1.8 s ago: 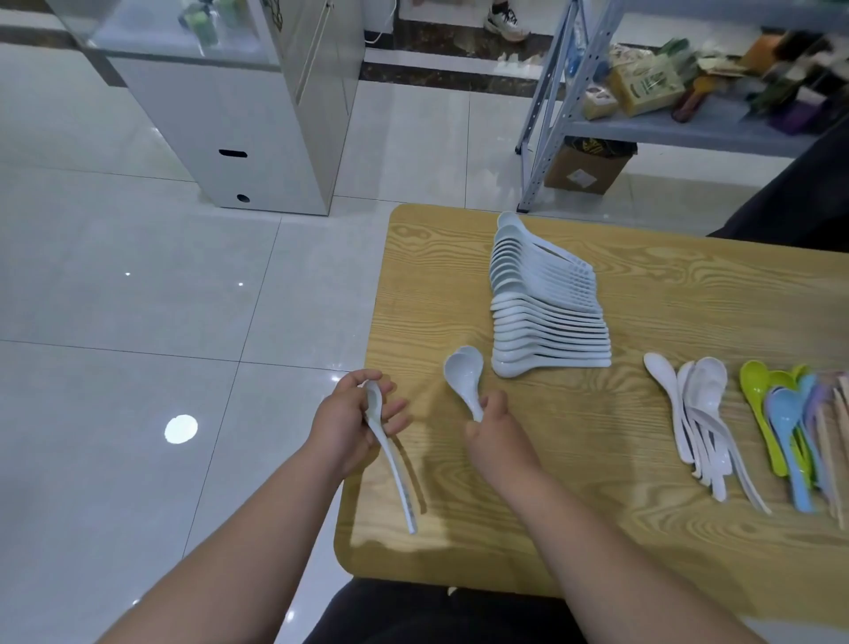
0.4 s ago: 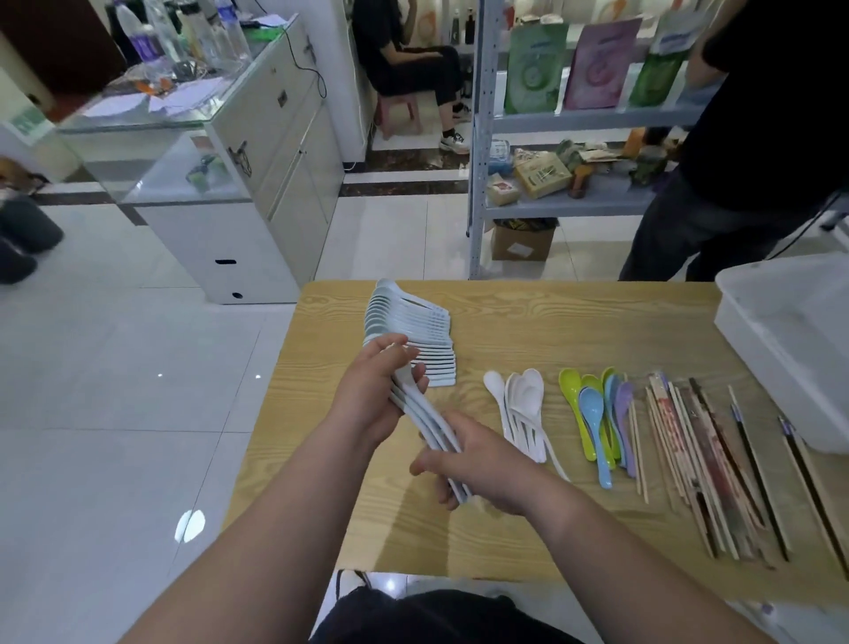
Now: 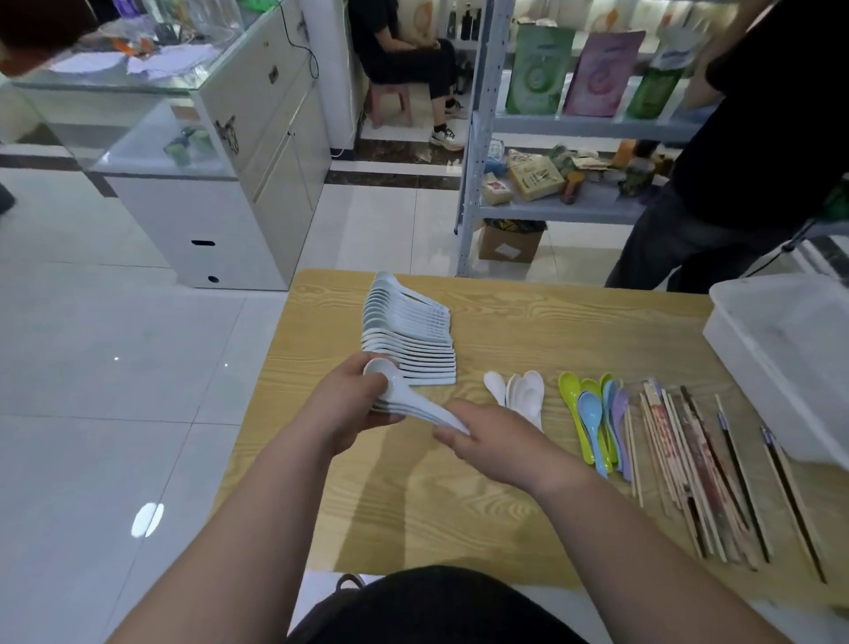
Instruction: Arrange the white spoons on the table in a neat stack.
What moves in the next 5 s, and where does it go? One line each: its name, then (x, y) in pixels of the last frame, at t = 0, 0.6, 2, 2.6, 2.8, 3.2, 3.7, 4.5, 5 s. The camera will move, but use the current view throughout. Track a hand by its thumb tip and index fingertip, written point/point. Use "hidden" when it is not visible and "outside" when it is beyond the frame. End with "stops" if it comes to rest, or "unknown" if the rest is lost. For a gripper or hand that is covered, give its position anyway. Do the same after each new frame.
stack of large white spoons: (407, 332) (407, 332) (405, 335) (378, 409) (377, 421) stops
large white spoon: (410, 405) (375, 427) hidden hidden hidden hidden hidden hidden hidden
large white spoon: (411, 397) (377, 421) hidden hidden hidden hidden hidden hidden hidden
left hand: (379, 388)/(398, 368) (351, 421)/(373, 405) (378, 372)/(381, 354) (361, 457)/(363, 438) (370, 476)/(389, 456) (356, 493)/(391, 471) (358, 485)/(380, 476) (339, 501)/(312, 489) (324, 516)/(307, 500)
right hand: (433, 426)/(436, 437) (388, 435)/(390, 432) (407, 299)/(403, 291) (371, 372)/(378, 370) (370, 379)/(361, 362) (384, 380)/(365, 369) (363, 385)/(351, 353) stops

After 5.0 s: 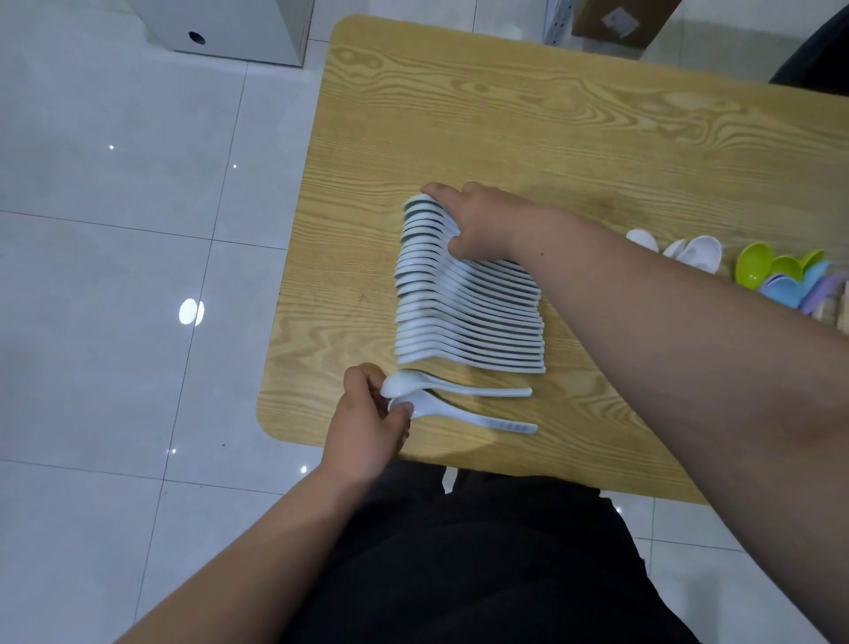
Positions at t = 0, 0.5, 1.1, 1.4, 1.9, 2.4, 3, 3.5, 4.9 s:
stack of large white spoons: (464, 295) (463, 299) (463, 301) (463, 304) (463, 307) (465, 308) (470, 313) (475, 308) (449, 264)
left hand: (404, 405)/(383, 388) (407, 392)/(394, 370) (409, 364)/(389, 360) (407, 361)/(391, 364) (415, 360)/(449, 347) (443, 367)/(441, 382) (428, 353)/(452, 319) (422, 357)/(440, 301) (440, 335)/(436, 277)
right hand: (451, 238)/(427, 181) (450, 239)/(427, 181) (448, 241)/(427, 182) (443, 244)/(428, 194) (442, 254)/(418, 201) (439, 253)/(418, 200) (413, 238)/(400, 223) (429, 228)/(416, 206) (461, 231)/(476, 196)

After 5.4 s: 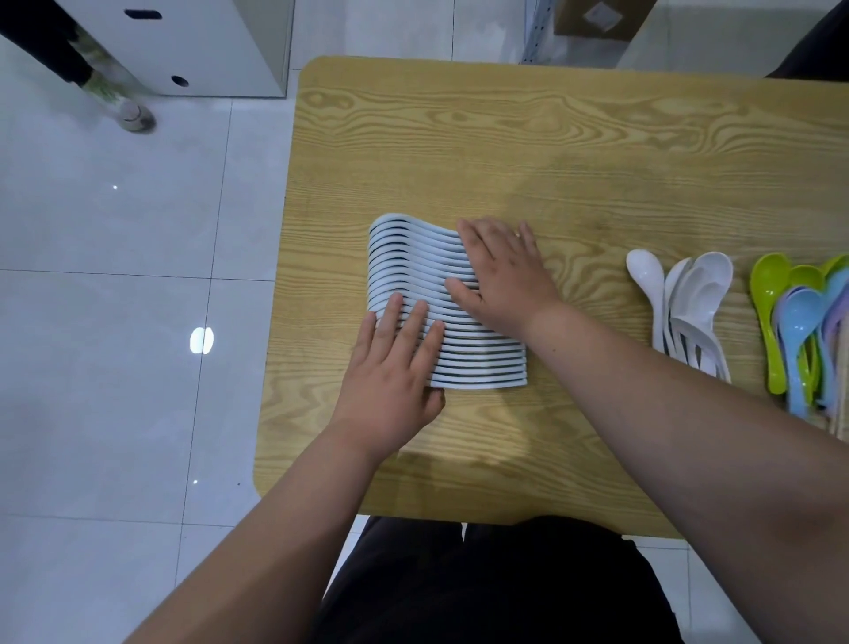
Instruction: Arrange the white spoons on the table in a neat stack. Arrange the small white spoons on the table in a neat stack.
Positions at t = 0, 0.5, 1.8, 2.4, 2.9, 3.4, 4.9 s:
small white spoon: (654, 295) (654, 295) (654, 295) (654, 295) (654, 295) (638, 330) (589, 383)
small white spoon: hidden hidden (726, 365) (726, 365) (701, 342) (762, 351) (595, 382)
small white spoon: hidden hidden hidden (640, 324) (640, 324) (640, 324) (613, 339)
left hand: (433, 387)/(430, 323) (439, 384)/(440, 331) (550, 486)/(548, 446) (674, 451)/(649, 430) (659, 327)/(634, 323) (642, 327)/(638, 338) (595, 376)/(597, 385)
right hand: (452, 278)/(465, 223) (449, 274)/(465, 213) (645, 492)/(639, 457) (780, 407)/(766, 391) (730, 372)/(719, 366) (756, 370)/(752, 357) (648, 362)/(647, 352)

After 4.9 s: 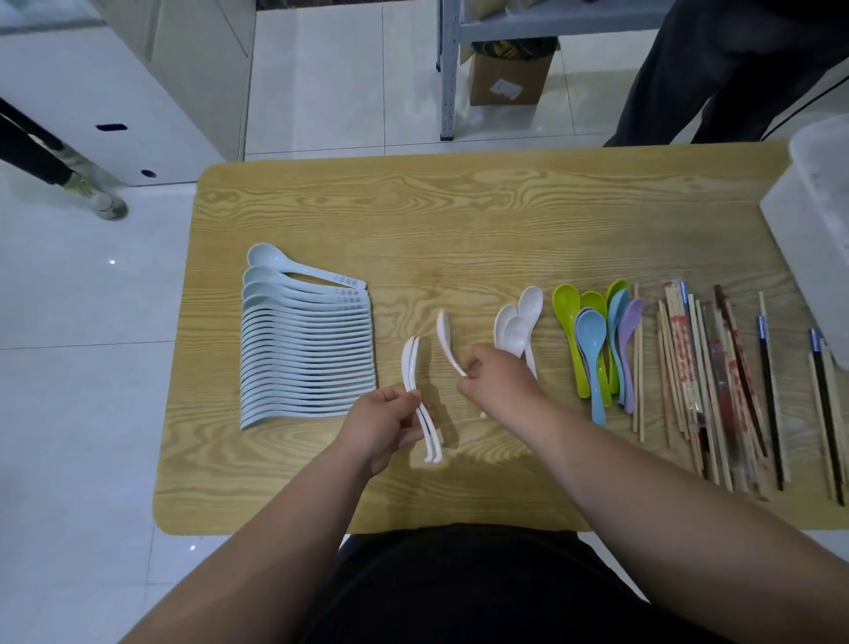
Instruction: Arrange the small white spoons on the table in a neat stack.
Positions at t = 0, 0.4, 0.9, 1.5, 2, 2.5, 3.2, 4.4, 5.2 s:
small white spoon: (415, 402) (455, 389) (448, 407) (429, 405) (457, 396) (445, 411) (447, 412) (473, 434) (378, 480)
small white spoon: (422, 401) (463, 390) (455, 405) (436, 403) (463, 395) (451, 409) (453, 410) (482, 432) (387, 475)
small white spoon: (456, 364) (468, 389) (456, 403) (439, 401) (464, 392) (453, 407) (454, 407) (482, 410) (403, 439)
small white spoon: (501, 328) (501, 328) (515, 362) (496, 374) (483, 393) (469, 407) (471, 408) (500, 432) (400, 474)
pair of small white spoons: (523, 325) (523, 325) (523, 325) (523, 325) (523, 325) (527, 359) (532, 370) (507, 416) (411, 451)
left hand: (419, 396)/(424, 404) (461, 387)/(465, 394) (462, 409)/(466, 403) (444, 406)/(447, 397) (473, 394)/(483, 396) (462, 411)/(461, 403) (465, 413)/(462, 405) (504, 433)/(503, 416) (415, 469)/(420, 437)
right hand: (466, 380)/(467, 372) (470, 407)/(471, 396) (508, 380)/(509, 379) (505, 392)/(506, 376) (489, 411)/(474, 396) (515, 391)/(518, 367) (527, 401)/(531, 383) (518, 431)/(493, 413) (440, 501)/(439, 504)

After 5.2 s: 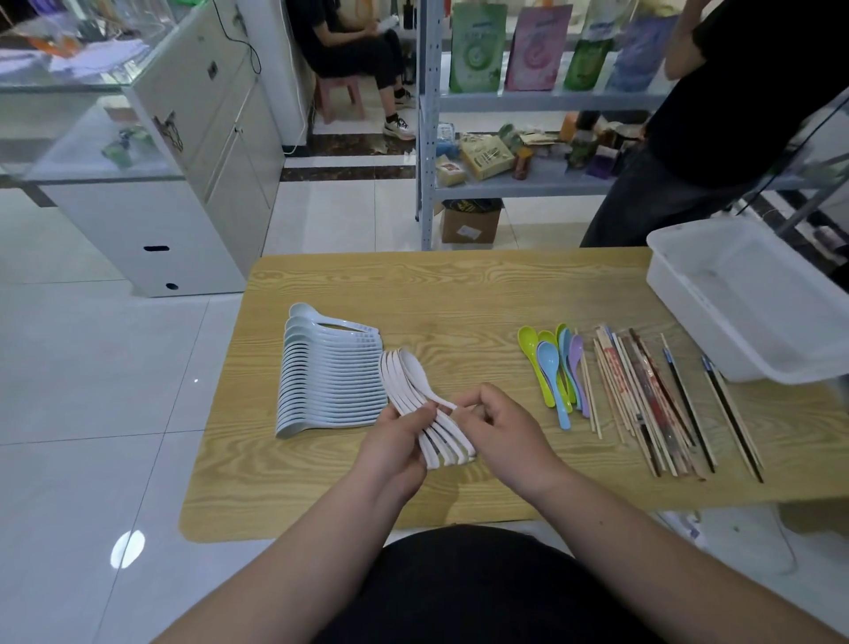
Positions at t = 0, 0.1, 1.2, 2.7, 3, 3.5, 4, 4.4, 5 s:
small white spoon: (407, 414) (406, 415) (415, 416) (410, 411) (430, 413) (457, 397) (452, 386) (455, 385) (453, 363)
small white spoon: (414, 410) (413, 411) (420, 412) (411, 407) (431, 411) (458, 393) (452, 381) (456, 380) (454, 358)
small white spoon: (419, 406) (418, 407) (424, 408) (413, 405) (433, 408) (458, 390) (452, 376) (455, 376) (453, 354)
small white spoon: (424, 402) (423, 403) (428, 406) (414, 401) (434, 405) (459, 386) (452, 372) (456, 371) (454, 349)
pair of small white spoons: (430, 394) (429, 396) (434, 401) (416, 395) (436, 400) (460, 381) (452, 365) (456, 365) (453, 345)
left hand: (432, 413)/(432, 400) (434, 416)/(432, 402) (423, 397)/(434, 403) (397, 381)/(403, 356) (417, 384)/(419, 362) (440, 395)/(440, 374) (432, 395)/(426, 373) (443, 384)/(435, 363) (429, 365)/(428, 342)
right hand: (455, 407)/(454, 410) (454, 412)/(448, 413) (419, 448)/(435, 412) (438, 454)/(439, 439) (446, 456)/(429, 442) (487, 410)/(483, 394) (466, 396)/(465, 363) (461, 386)/(469, 367) (465, 363)/(469, 339)

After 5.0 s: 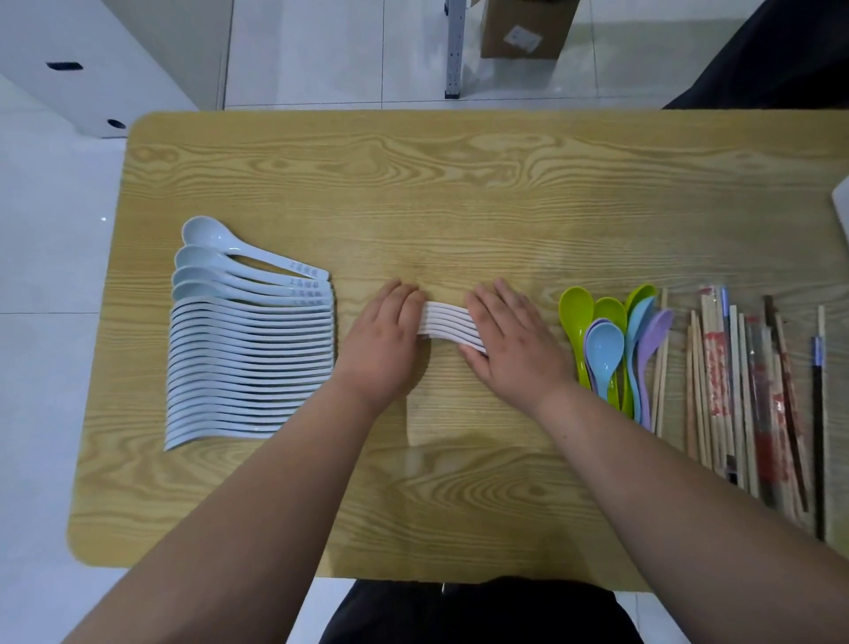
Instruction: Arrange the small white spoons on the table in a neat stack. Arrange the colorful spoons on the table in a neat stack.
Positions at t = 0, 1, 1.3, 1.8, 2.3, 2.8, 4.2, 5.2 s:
small white spoon: (450, 313) (438, 303) (440, 304) (433, 306) stops
pair of small white spoons: (450, 307) (439, 297) (440, 296) (431, 295) stops
green plastic spoon: (577, 335) (577, 335) (577, 335) (577, 335) (577, 335) (577, 335) (569, 482) (517, 505)
left hand: (410, 332)/(411, 294) (404, 318)/(402, 288) (406, 323)/(398, 281) (391, 389)/(404, 333) (417, 528)/(437, 479) (506, 500)/(511, 455) (578, 469)/(590, 460) (548, 468)/(547, 449)
right hand: (465, 340)/(477, 294) (454, 331)/(459, 285) (453, 334)/(460, 282) (475, 383)/(478, 323) (495, 526)/(481, 465) (632, 514)/(620, 485) (623, 558)/(614, 567) (614, 309)/(611, 289)

